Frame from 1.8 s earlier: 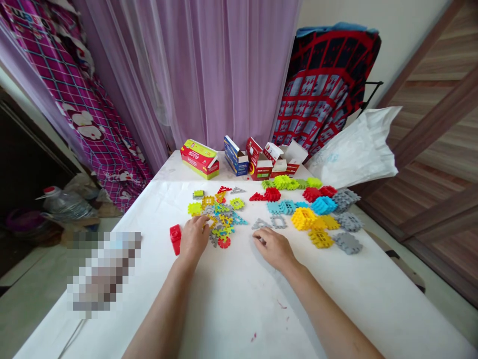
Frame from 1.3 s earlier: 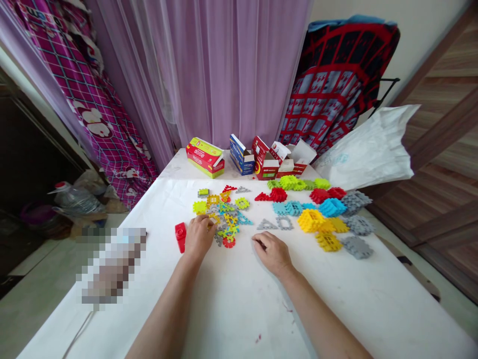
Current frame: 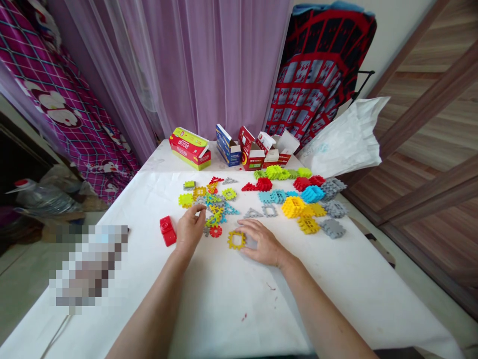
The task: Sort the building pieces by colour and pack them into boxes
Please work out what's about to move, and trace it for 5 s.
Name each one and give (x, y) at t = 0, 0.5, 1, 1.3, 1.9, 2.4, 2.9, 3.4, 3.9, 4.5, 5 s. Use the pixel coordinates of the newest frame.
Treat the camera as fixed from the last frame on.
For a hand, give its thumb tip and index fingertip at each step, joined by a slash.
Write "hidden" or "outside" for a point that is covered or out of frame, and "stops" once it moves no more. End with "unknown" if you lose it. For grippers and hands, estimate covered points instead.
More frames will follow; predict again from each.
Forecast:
yellow square frame piece: (237, 239) (248, 235) (248, 236) (247, 237) (291, 253) (311, 222) stops
left hand: (207, 213)/(208, 212) (198, 213)/(200, 210) (198, 213)/(200, 210) (198, 213)/(200, 209) (199, 213)/(200, 210) (200, 213)/(200, 210) (200, 213)/(200, 210) (200, 214)/(201, 210) (200, 213)/(200, 211) (195, 213)/(199, 210) (196, 215)/(201, 212)
right hand: (246, 244)/(238, 232) (244, 241)/(252, 231) (254, 244)/(246, 231) (251, 245)/(242, 233) (299, 263)/(290, 252) (320, 231)/(308, 220) (317, 230)/(301, 219) (314, 229)/(301, 216) (315, 230)/(300, 218) (286, 228)/(279, 226) (250, 228)/(243, 227)

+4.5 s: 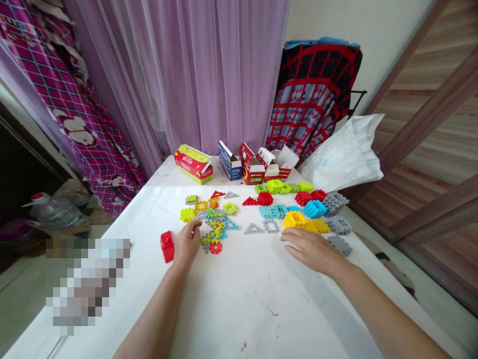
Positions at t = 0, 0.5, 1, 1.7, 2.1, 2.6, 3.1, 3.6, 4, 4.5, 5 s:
grey square frame piece: (271, 226) (271, 226) (271, 226) (271, 226) (270, 223) (269, 227) (267, 225) (310, 227) (340, 221) stops
left hand: (196, 227)/(201, 224) (197, 229)/(202, 226) (206, 235)/(208, 231) (213, 243)/(211, 233) (211, 244)/(211, 233) stops
right hand: (288, 245)/(281, 243) (251, 244)/(244, 243) (254, 244)/(253, 229) (248, 240)/(248, 232) (268, 237)/(265, 230) (269, 236)/(267, 231) (271, 233)/(267, 224) (313, 236)/(316, 226) (347, 223)/(351, 215) (346, 224)/(347, 215) (257, 233)/(252, 229)

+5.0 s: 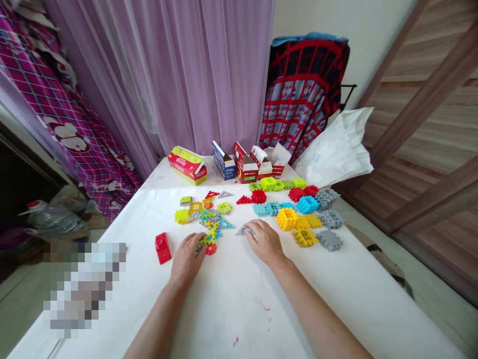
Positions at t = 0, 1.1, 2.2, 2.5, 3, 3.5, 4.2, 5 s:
red triangle piece: (212, 194) (212, 194) (201, 196) (201, 198) (210, 195) (242, 195) (245, 197) (245, 199)
left hand: (204, 244)/(205, 235) (201, 206)/(196, 202) (202, 199)/(205, 193) (196, 198)/(197, 198) (209, 199)/(209, 193) (241, 197)/(241, 194) (244, 201)/(243, 194) (217, 245)/(214, 230)
right hand: (251, 232)/(246, 228) (252, 224)/(247, 222) (252, 223)/(246, 222) (251, 224)/(246, 223) (251, 223)/(245, 223) (258, 220)/(252, 218) (256, 221)/(250, 219) (256, 224)/(253, 222)

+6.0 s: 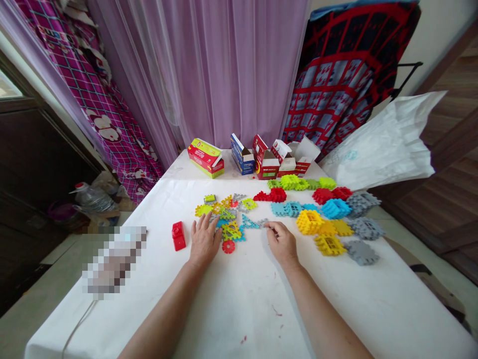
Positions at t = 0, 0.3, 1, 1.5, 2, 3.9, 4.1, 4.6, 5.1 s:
grey solid square piece: hidden hidden (237, 204) (257, 222) (262, 226) (362, 248) stops
left hand: (219, 228)/(219, 218) (240, 221)/(234, 213) (235, 201)/(232, 206) (255, 218)/(250, 215) (247, 221)/(243, 216) (220, 224)/(221, 217) (209, 220)/(210, 214) (201, 219)/(202, 213) (207, 220)/(209, 214)
right hand: (270, 229)/(263, 226) (271, 228)/(264, 225) (270, 227)/(263, 225) (258, 233)/(260, 212) (260, 234)/(260, 215) (374, 257)/(348, 233) (354, 248)/(332, 229) (257, 233)/(251, 223) (253, 221)/(249, 216)

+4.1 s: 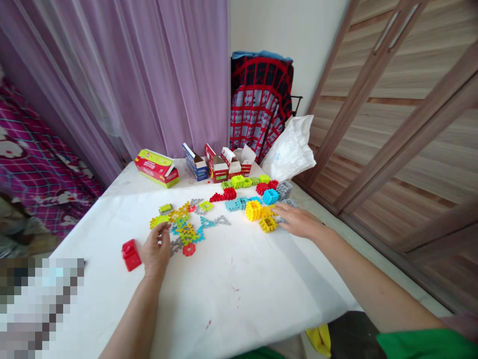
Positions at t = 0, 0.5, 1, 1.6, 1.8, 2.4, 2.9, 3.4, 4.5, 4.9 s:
pale blue triangle piece: (207, 222) (207, 222) (203, 221) (214, 213) (214, 214) (214, 214) (214, 214) (214, 214) hidden hidden
bright blue triangle piece: hidden (200, 236) (200, 236) (200, 236) (200, 236) (201, 237) (210, 240) (206, 241) (217, 213) (218, 213)
right hand: (281, 223)/(268, 214) (214, 232)/(208, 225) (210, 223)/(207, 219) (222, 208)/(218, 206) (218, 215)/(214, 216) (200, 245)/(202, 233) (215, 245)/(215, 238) (214, 239)/(203, 234) (224, 215)/(225, 215) (223, 216)/(225, 215)

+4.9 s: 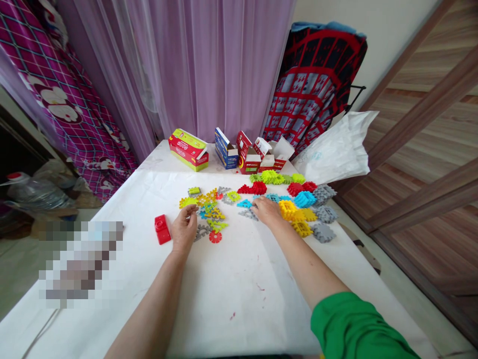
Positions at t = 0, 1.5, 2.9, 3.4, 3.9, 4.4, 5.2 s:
blue solid square piece: hidden (205, 211) (229, 231) (297, 188) (289, 194) (303, 197) (303, 197)
left hand: (194, 212)/(195, 207) (191, 213)/(195, 206) (227, 224)/(223, 225) (227, 223)/(223, 224) (226, 224)/(222, 225) (226, 223)/(222, 224) (201, 208)/(200, 210)
right hand: (251, 208)/(253, 208) (205, 218)/(212, 207) (229, 241)/(225, 224) (296, 196)/(291, 184) (295, 202)/(283, 192) (298, 186)/(287, 180) (231, 200)/(235, 199)

